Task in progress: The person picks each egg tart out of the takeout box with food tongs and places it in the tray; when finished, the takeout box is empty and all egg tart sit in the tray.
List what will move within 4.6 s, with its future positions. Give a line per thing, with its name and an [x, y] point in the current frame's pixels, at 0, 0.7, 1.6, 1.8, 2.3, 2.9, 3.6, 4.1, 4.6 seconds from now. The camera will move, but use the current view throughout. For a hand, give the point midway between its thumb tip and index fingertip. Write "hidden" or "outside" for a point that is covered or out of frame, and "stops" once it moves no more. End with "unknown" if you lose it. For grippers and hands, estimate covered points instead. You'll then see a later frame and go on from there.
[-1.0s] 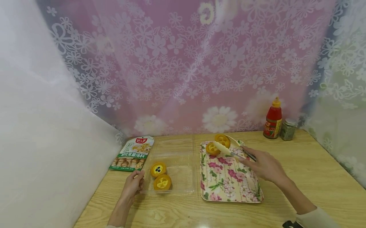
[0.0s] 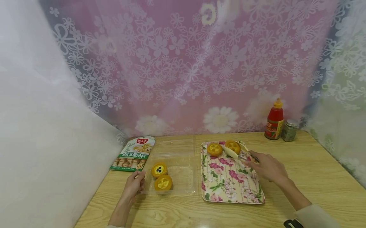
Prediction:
metal food tongs with cream tips: [245, 156] [245, 156] [246, 153] [244, 153] [230, 158] [208, 171] [195, 176] [189, 177] [184, 179]
right hand: [249, 156] [249, 157] [252, 155] [250, 153] [236, 158] [216, 171] [203, 176] [197, 177] [190, 179]

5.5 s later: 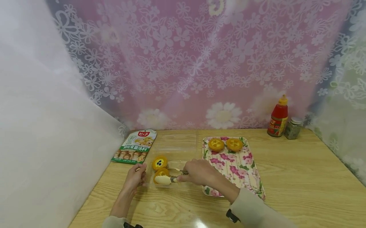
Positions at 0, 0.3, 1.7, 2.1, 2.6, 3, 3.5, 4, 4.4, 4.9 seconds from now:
metal food tongs with cream tips: [178, 175] [178, 177] [192, 166] [201, 163] [217, 157] [231, 159] [237, 164] [237, 164] [236, 164] [242, 162]
egg tart with yellow fruit pieces: [162, 176] [162, 176] [170, 164] [181, 159] [195, 151] [209, 151] [217, 156] stops
right hand: [187, 182] [184, 181] [199, 166] [210, 165] [226, 158] [240, 159] [245, 164] [244, 165] [243, 165] [248, 164]

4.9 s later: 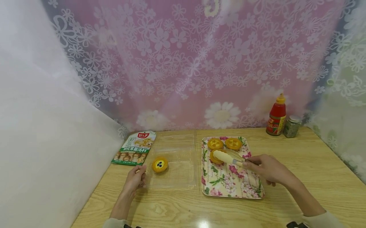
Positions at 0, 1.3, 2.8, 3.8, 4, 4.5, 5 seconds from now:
metal food tongs with cream tips: [240, 161] [203, 170] [175, 171] [172, 174] [173, 173] [179, 168] [189, 165]
egg tart with blueberries: [160, 165] [160, 165] [160, 165] [160, 168] [161, 168] [164, 161] [175, 158]
right hand: [246, 163] [209, 170] [180, 174] [177, 177] [179, 177] [182, 170] [193, 167]

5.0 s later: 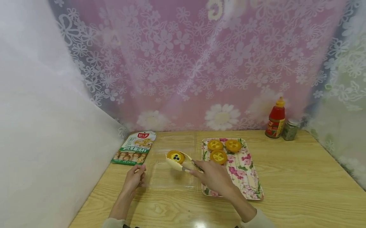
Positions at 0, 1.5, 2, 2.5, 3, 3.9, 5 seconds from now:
metal food tongs with cream tips: [190, 165] [239, 162] [254, 166] [257, 168] [256, 169] [259, 170] [313, 174]
egg tart with blueberries: [176, 158] [224, 151] [237, 153] [242, 157] stops
right hand: [194, 167] [245, 165] [258, 166] [263, 169] [261, 170] [266, 170] [318, 182]

